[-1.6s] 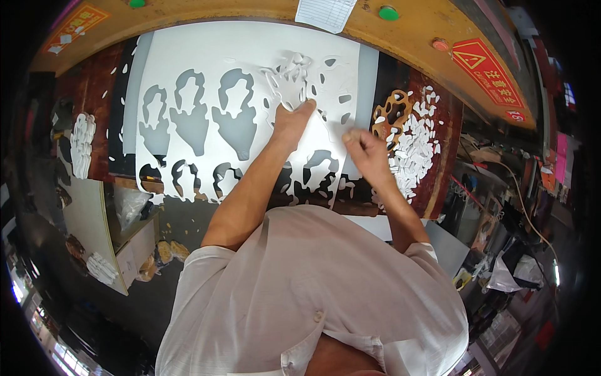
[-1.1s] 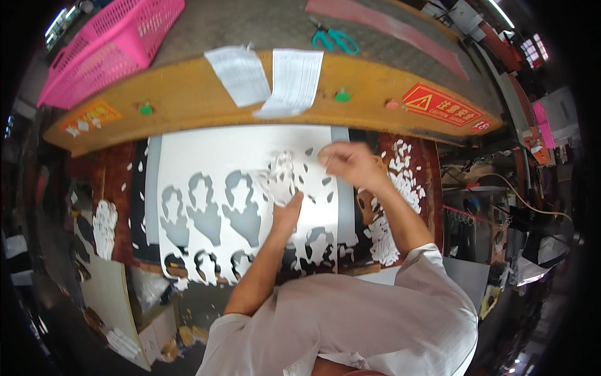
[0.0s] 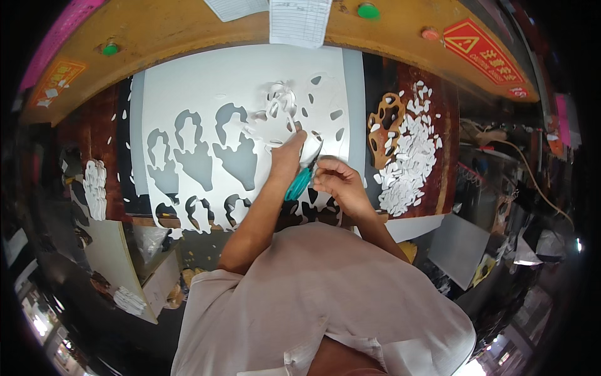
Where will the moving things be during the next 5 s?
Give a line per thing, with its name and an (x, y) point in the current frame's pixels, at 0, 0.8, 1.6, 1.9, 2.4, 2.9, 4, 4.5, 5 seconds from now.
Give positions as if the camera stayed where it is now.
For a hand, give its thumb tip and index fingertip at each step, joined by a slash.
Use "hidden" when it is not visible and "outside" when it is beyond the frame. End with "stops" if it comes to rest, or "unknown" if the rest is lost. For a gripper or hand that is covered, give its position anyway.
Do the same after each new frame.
teal-handled scissors: (303, 175) (330, 181) (332, 166) (332, 157) (329, 158) (326, 157) (346, 174) (484, 13) hidden
bunch of white cut pieces: (277, 115) (274, 113) (274, 113) (275, 114) (276, 114) (277, 113) (279, 115) (254, 140) (228, 211)
left hand: (302, 133)/(301, 129) (299, 132)/(299, 125) (301, 132)/(301, 127) (301, 133)/(302, 128) (301, 133)/(305, 129) (302, 132)/(307, 128) (303, 134)/(305, 133) (279, 151)/(284, 147) (247, 206)/(255, 197)
right hand: (321, 180)/(317, 165) (334, 196)/(320, 177) (356, 161)/(317, 165) (350, 153)/(316, 157) (350, 157)/(316, 156) (352, 156)/(317, 153) (378, 180)/(330, 175) (479, 0)/outside (418, 22)/(414, 8)

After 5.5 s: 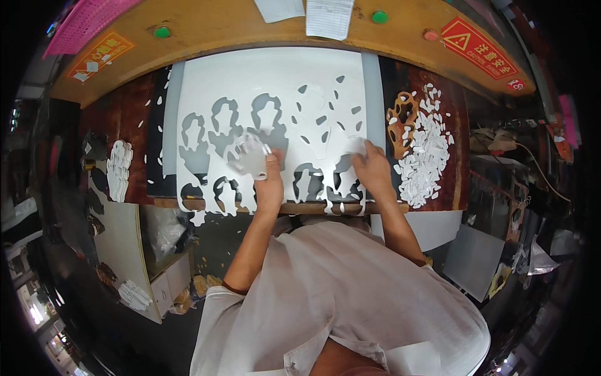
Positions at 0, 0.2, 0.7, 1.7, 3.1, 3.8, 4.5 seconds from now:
large white sheet with cut-outs: (272, 127) (269, 126) (270, 142) (286, 135) stops
bunch of white cut pieces: (250, 153) (259, 145) (274, 167) (278, 143) (322, 145) (332, 149) (322, 148)
white perforated cut piece: (312, 118) (312, 118) (312, 118) (402, 53) hidden hidden hidden
white perforated cut piece: (347, 106) (347, 106) (347, 106) (347, 106) (343, 144) hidden hidden
left hand: (272, 156)/(277, 153) (285, 154)/(286, 154) (292, 193)/(293, 195) (292, 160)/(302, 167) (336, 153)/(340, 162) (348, 167)/(353, 172) (340, 163)/(346, 174)
right hand: (354, 155)/(364, 139) (355, 162)/(366, 149) (362, 200)/(371, 191) (411, 51)/(405, 54) (353, 192)/(347, 162) (353, 190)/(350, 184) (359, 168)/(355, 165)

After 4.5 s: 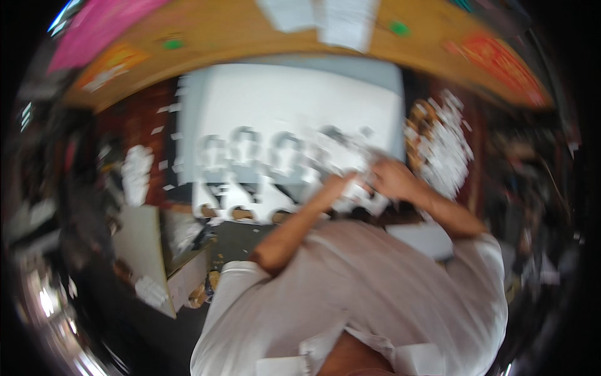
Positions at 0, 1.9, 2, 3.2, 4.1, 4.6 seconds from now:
bunch of white cut pieces: (340, 160) (332, 172) (333, 171) (289, 166) (176, 186) (133, 171)
white perforated cut piece: hidden (408, 85) (410, 84) (299, 113) hidden hidden
left hand: (357, 176)/(363, 187) (347, 186)/(354, 198) (348, 184)/(355, 196) (253, 162)/(316, 166) (181, 193)/(192, 187) (134, 180)/(126, 180)
right hand: (375, 182)/(372, 178) (431, 63)/(429, 72) (436, 58)/(433, 67) (300, 160)/(298, 144) (182, 159)/(184, 157) (143, 153)/(150, 143)

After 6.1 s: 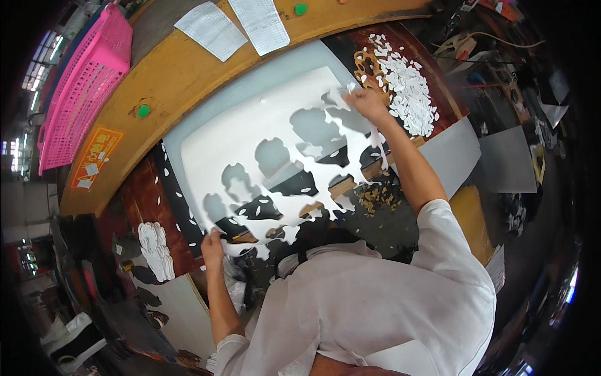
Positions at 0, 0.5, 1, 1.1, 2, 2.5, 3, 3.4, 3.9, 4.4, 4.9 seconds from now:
brown cutting die: (369, 71) (369, 71) (367, 68) (367, 68) (371, 68) (347, 88) (336, 112) (364, 117) (398, 111) (367, 86) (232, 153)
large white sheet with cut-outs: (280, 158) (277, 148) (286, 131) (281, 129) (281, 129) (258, 152) (255, 163) (265, 160) (285, 165) (286, 161) (273, 163)
left hand: (213, 230)/(216, 233) (262, 145)/(247, 133) (296, 143)/(295, 129) (255, 154)/(254, 143) (253, 169)/(250, 160) (226, 216)/(218, 214) (220, 231)/(223, 234) (310, 185)/(293, 162) (362, 176)/(362, 173) (351, 147)/(349, 135) (221, 186)/(210, 179)
right hand: (346, 98)/(352, 107) (372, 118)/(372, 114) (373, 94)/(377, 75) (372, 99)/(371, 78) (395, 65)/(375, 64) (367, 87)/(357, 81) (340, 117)/(342, 108) (373, 131)/(373, 116) (410, 129)/(404, 116) (385, 105)/(378, 89) (247, 180)/(245, 154)

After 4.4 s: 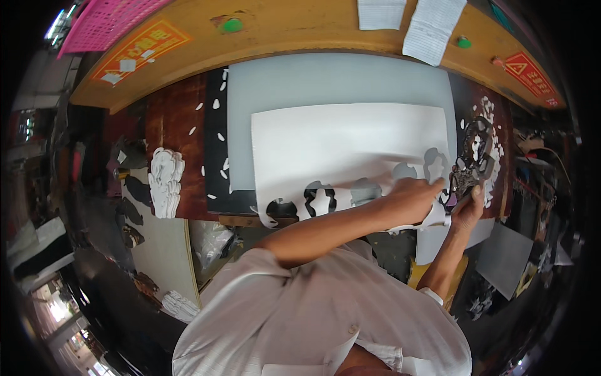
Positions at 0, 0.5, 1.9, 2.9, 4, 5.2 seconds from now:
brown cutting die: (471, 160) (316, 133) (323, 129) (282, 147) (282, 147) hidden
large white sheet with cut-outs: (352, 162) (346, 164) (349, 167) (348, 172) (351, 170) (375, 174)
sliding press table with grey cutting board: (340, 139) (340, 139) (340, 139) (340, 139) (334, 150) (386, 168)
left hand: (423, 196)/(428, 184) (275, 152)/(266, 137) (279, 180)/(273, 189) (256, 190)/(253, 198) (263, 187)/(256, 197) (270, 166)/(266, 174)
right hand: (474, 188)/(473, 163) (317, 171)/(326, 141) (311, 159)/(327, 137) (344, 155)/(357, 142) (452, 146)/(455, 157) (455, 166)/(462, 155)

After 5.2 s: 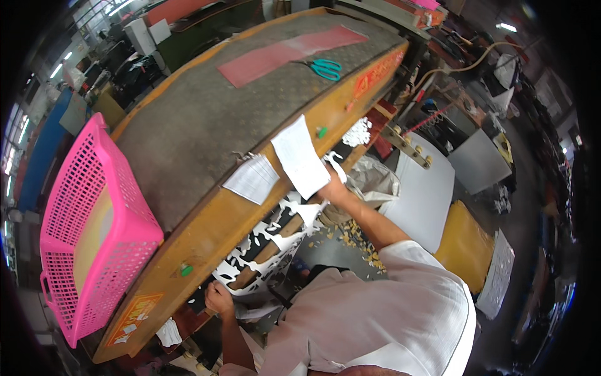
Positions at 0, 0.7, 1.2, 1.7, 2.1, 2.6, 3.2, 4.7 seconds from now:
brown cutting die: hidden hidden (195, 219) (202, 194) (221, 184) (234, 170) (221, 206) hidden
large white sheet with cut-outs: (277, 230) (277, 230) (277, 230) (257, 200) (261, 209) (265, 211) (271, 218) (271, 218)
sliding press table with grey cutting board: (274, 224) (250, 243) (212, 210) (208, 205) (208, 205) (208, 205) (208, 205) (272, 233)
left hand: (216, 282)/(218, 288) (219, 285)/(222, 288) (196, 245)/(204, 248) (210, 235)/(206, 237) (210, 243)/(207, 245) (239, 201)/(232, 198) (203, 273)/(203, 270) (212, 282)/(210, 282)
right hand: (314, 176)/(314, 163) (314, 191)/(315, 190) (206, 243)/(192, 220) (200, 190)/(197, 190) (225, 199)/(219, 183) (233, 181)/(232, 167) (236, 219)/(220, 207) (318, 185)/(317, 175)

